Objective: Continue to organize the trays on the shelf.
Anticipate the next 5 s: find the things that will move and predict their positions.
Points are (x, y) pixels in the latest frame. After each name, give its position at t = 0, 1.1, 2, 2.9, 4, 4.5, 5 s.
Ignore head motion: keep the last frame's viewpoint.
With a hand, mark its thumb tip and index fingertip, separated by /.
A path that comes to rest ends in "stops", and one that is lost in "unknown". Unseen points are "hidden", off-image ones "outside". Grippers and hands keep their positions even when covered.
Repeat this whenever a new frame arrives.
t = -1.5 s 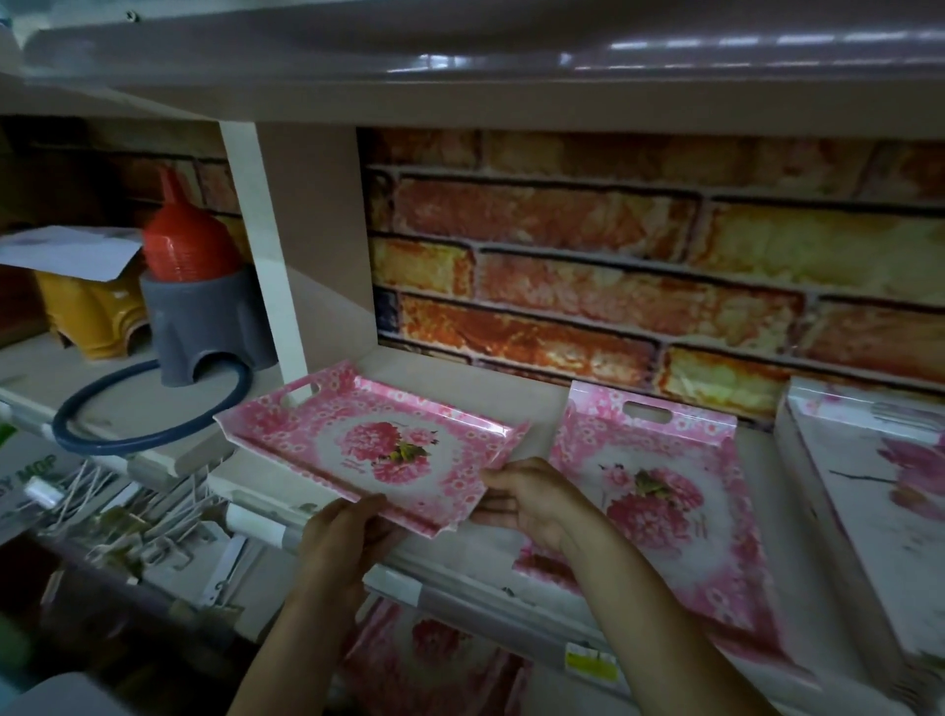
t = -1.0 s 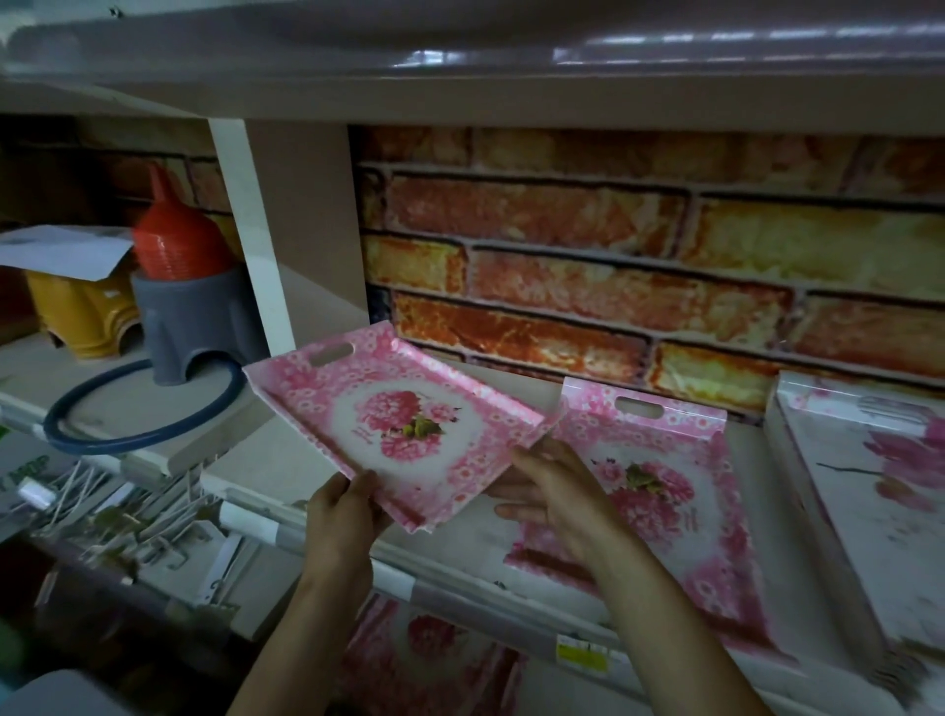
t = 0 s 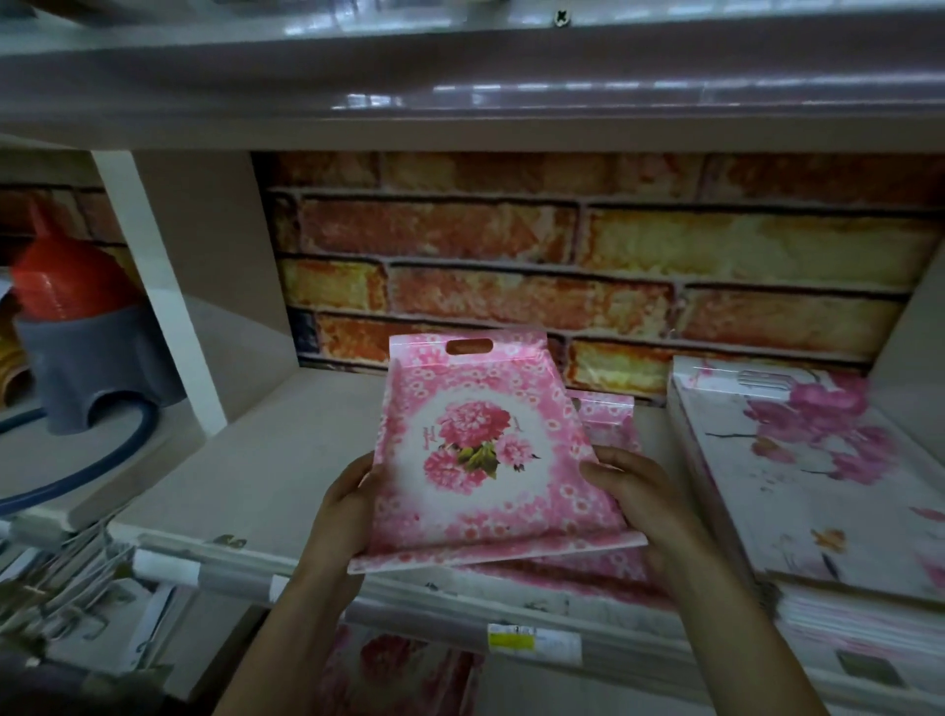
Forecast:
pink floral tray: (477, 449) (552, 477) (552, 482) (550, 485) (552, 487) stops
left hand: (388, 475)/(408, 469) (471, 487)/(483, 465) (468, 489)/(482, 464) (469, 494)/(482, 468) (463, 488)/(469, 468) (467, 521)/(467, 500) (475, 666)/(449, 624)
right hand: (579, 471)/(572, 463) (642, 533)/(638, 501) (643, 536)/(631, 505) (638, 537)/(632, 505) (654, 534)/(636, 507) (631, 542)/(635, 530) (668, 623)/(646, 562)

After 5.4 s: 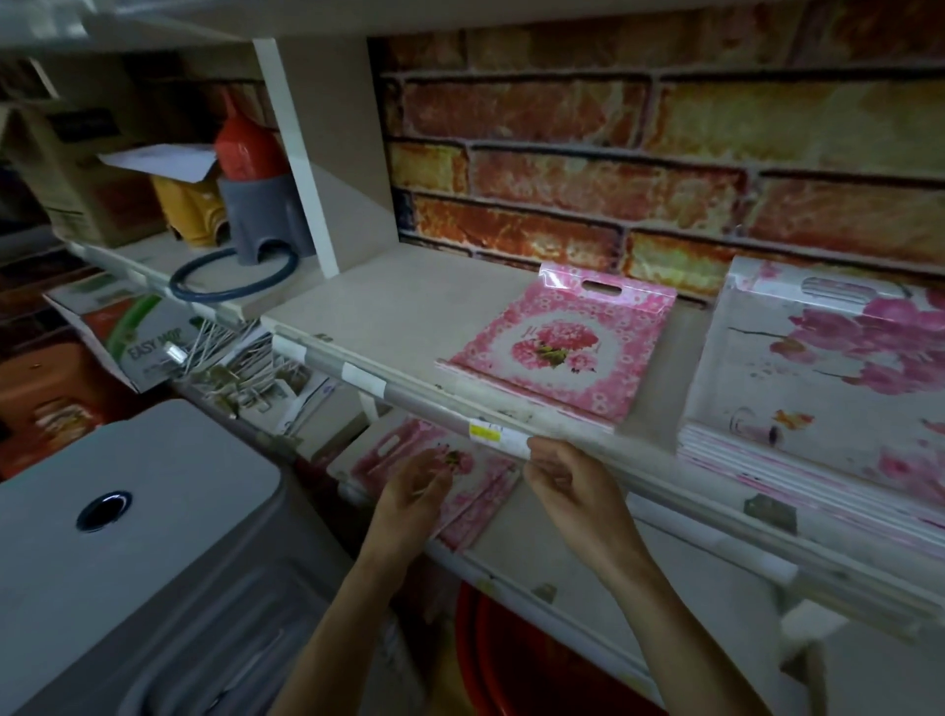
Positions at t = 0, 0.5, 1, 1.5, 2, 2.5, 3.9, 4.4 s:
pink floral tray: (443, 466) (443, 466) (443, 466) (443, 466) (443, 466) (443, 466) (444, 483) (448, 488)
left hand: (448, 476)/(447, 459) (446, 523)/(450, 517) (470, 557)/(466, 546) (495, 567)/(493, 552) (500, 570)/(500, 554) (496, 575)/(499, 561) (417, 529)/(417, 527) (420, 535)/(418, 531)
right hand: (527, 465)/(523, 439) (515, 530)/(512, 517) (526, 565)/(520, 552) (536, 570)/(531, 559) (536, 576)/(533, 560) stops

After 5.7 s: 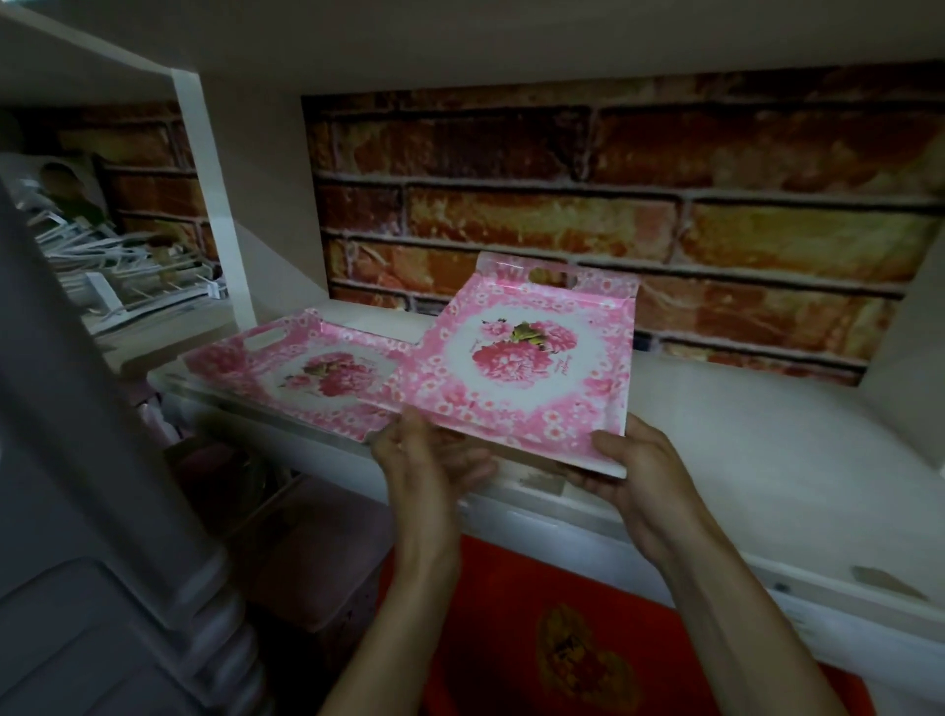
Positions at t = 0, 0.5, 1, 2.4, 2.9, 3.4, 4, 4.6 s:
pink floral tray: (521, 354) (537, 359) (540, 394) (539, 406) (537, 408) (559, 455) (464, 378) (360, 84)
left hand: (408, 404)/(430, 421) (400, 376)/(448, 393) (453, 406)/(463, 413) (459, 397)/(459, 380) (454, 414)/(447, 395) (438, 466)/(449, 454) (191, 439)/(264, 398) unknown
right hand: (593, 435)/(575, 406) (643, 442)/(622, 408) (653, 445)/(644, 446) (646, 428)/(641, 439) (643, 438)/(643, 442) (710, 550)/(697, 543) (773, 430)/(710, 387) (884, 68)/(745, 173)

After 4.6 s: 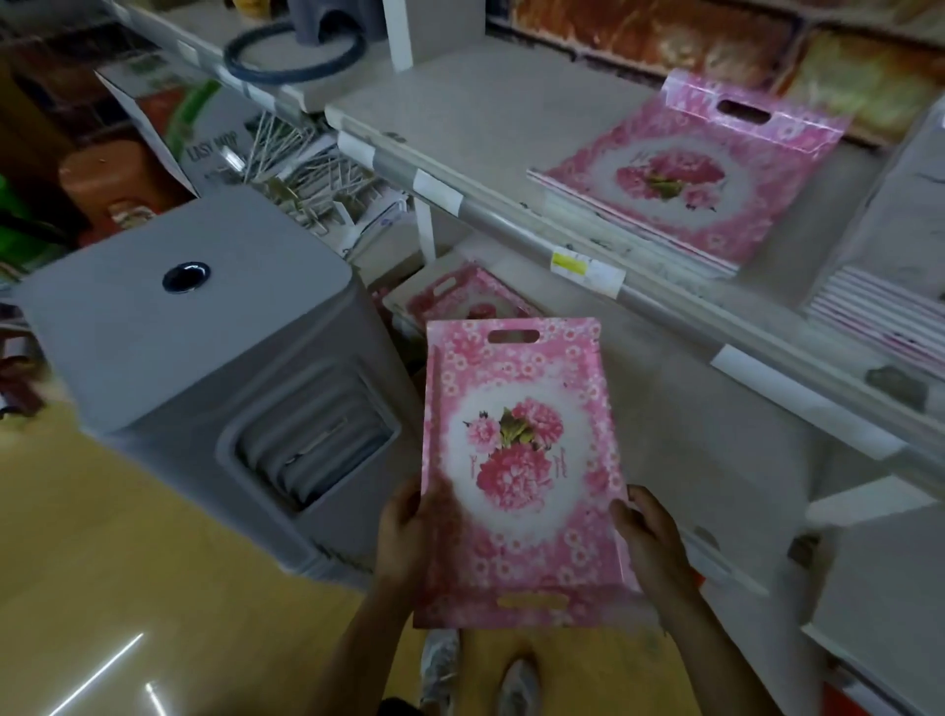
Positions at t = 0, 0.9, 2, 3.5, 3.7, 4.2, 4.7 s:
pink floral tray: (517, 459) (493, 467) (513, 259) (697, 83) (690, 94) (688, 117) (691, 134)
left hand: (438, 487)/(454, 481) (402, 510)/(420, 509) (399, 301)/(413, 315) (600, 77)/(605, 95) (601, 85)/(606, 106) (604, 110)/(619, 100) (596, 139)/(611, 120)
right hand: (613, 500)/(614, 474) (606, 489)/(600, 501) (651, 308)/(647, 335) (777, 171)/(792, 133) (759, 184)/(775, 142) (747, 205)/(767, 170) (751, 220)/(770, 189)

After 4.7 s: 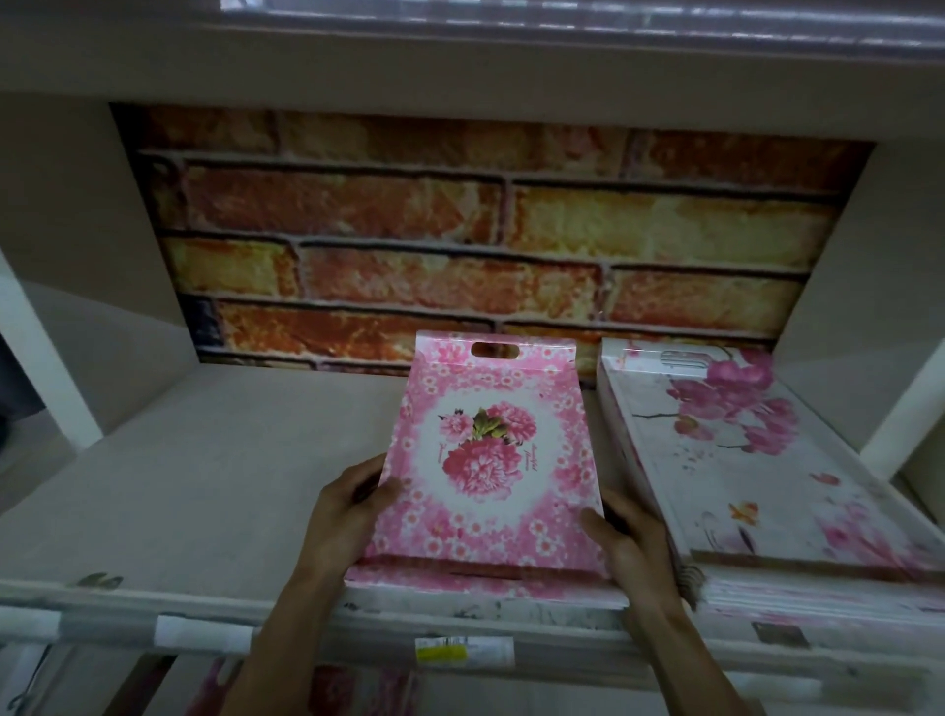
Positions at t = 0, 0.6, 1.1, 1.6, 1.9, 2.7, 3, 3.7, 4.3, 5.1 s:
left hand: (397, 483)/(403, 458) (391, 491)/(403, 463) (389, 491)/(400, 463) (390, 492)/(404, 464) (391, 495)/(406, 466) (378, 486)/(392, 466) (375, 499)/(387, 481) (364, 519)/(373, 490) (353, 711)/(349, 654) outside
right hand: (578, 514)/(575, 483) (572, 516)/(569, 478) (572, 521)/(566, 483) (573, 519)/(564, 483) (575, 522)/(566, 485) (586, 513)/(580, 482) (580, 515)/(576, 486) (582, 514)/(578, 465) (582, 615)/(553, 559) outside

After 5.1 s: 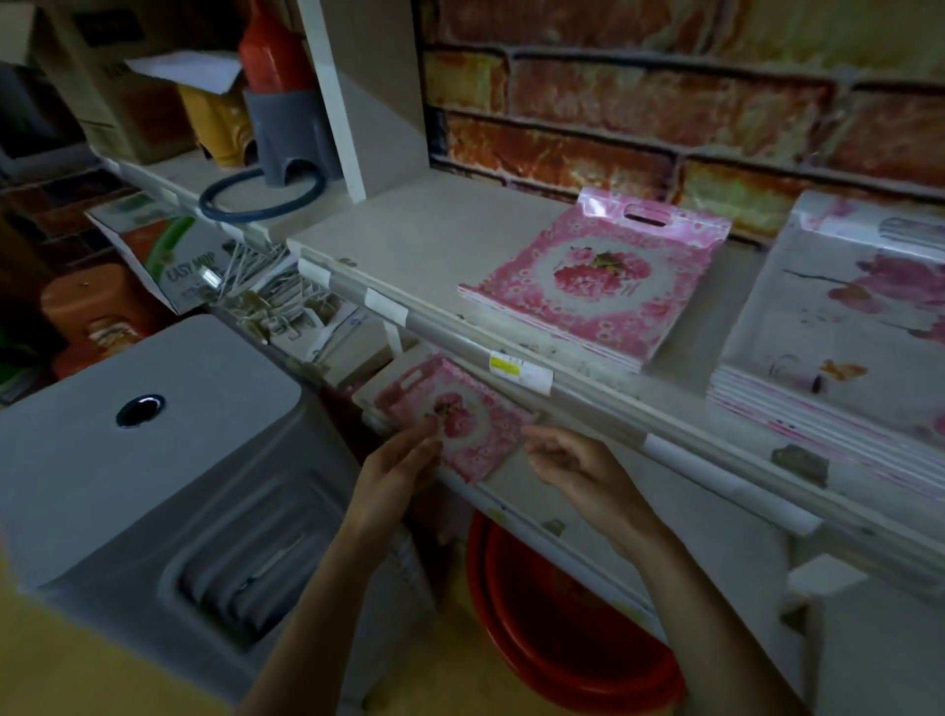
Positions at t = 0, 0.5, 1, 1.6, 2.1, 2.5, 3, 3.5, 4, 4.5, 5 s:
pink floral tray: (452, 415) (452, 415) (452, 415) (451, 429) (450, 426) (449, 428) (449, 431) (481, 427) (532, 446) (563, 469) (581, 482)
left hand: (433, 443)/(440, 429) (430, 485)/(439, 475) (459, 510)/(467, 503) (472, 477)/(468, 476) (476, 472)/(466, 470) (474, 470)/(460, 472) (451, 483)/(444, 477) (431, 498)/(438, 482) (465, 501)/(477, 487) (501, 483)/(511, 479) (520, 485)/(530, 486)
right hand: (531, 458)/(518, 431) (517, 493)/(511, 474) (522, 515)/(519, 501) (526, 492)/(521, 478) (532, 498)/(529, 481) (531, 496)/(529, 481) (549, 488)/(556, 473) (568, 481)/(559, 471) (567, 499)/(565, 487) (605, 526)/(604, 515) (630, 528)/(624, 526)

